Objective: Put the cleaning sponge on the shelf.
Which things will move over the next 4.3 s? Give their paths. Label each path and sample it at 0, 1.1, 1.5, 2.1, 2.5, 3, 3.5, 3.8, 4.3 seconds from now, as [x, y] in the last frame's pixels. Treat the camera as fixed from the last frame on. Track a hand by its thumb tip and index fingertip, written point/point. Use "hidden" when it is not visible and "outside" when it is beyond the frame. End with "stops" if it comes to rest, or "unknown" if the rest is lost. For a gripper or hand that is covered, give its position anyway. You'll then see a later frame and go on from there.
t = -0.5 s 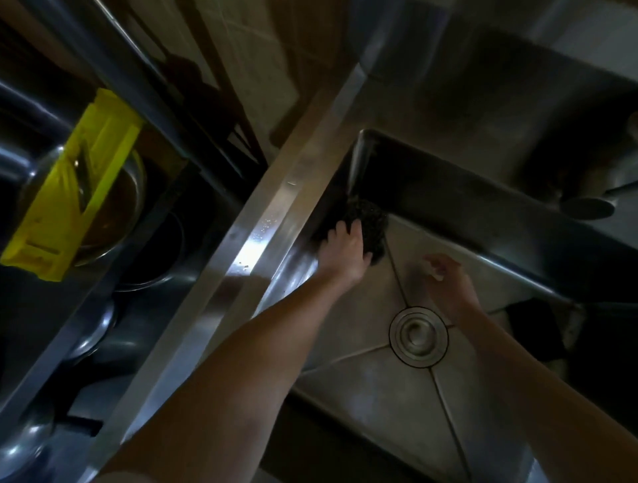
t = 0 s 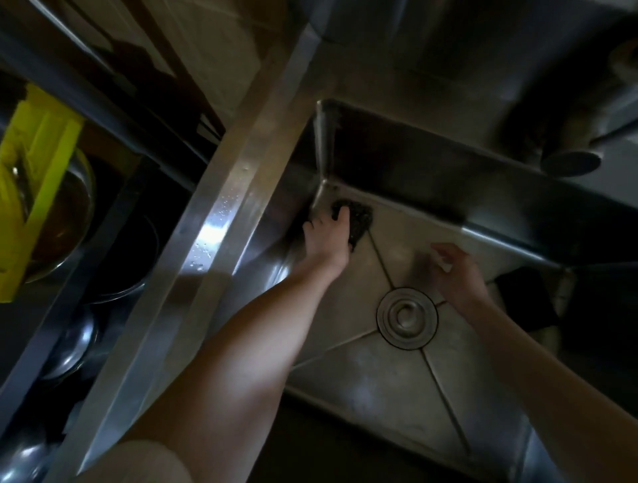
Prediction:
steel wool scrubber: [352, 219] [379, 254] [355, 243] [182, 266] hidden hidden hidden hidden hidden
dark green scouring sponge: [525, 298] [491, 294] [467, 282] [429, 313] hidden hidden hidden hidden hidden
left hand: [347, 244]/[342, 206] [373, 272]/[366, 230] [348, 269]/[336, 216] [182, 306]/[127, 204] unknown
right hand: [434, 263]/[429, 249] [473, 315]/[508, 294] [447, 308]/[480, 269] [408, 334]/[451, 245] outside/[8, 237] unknown

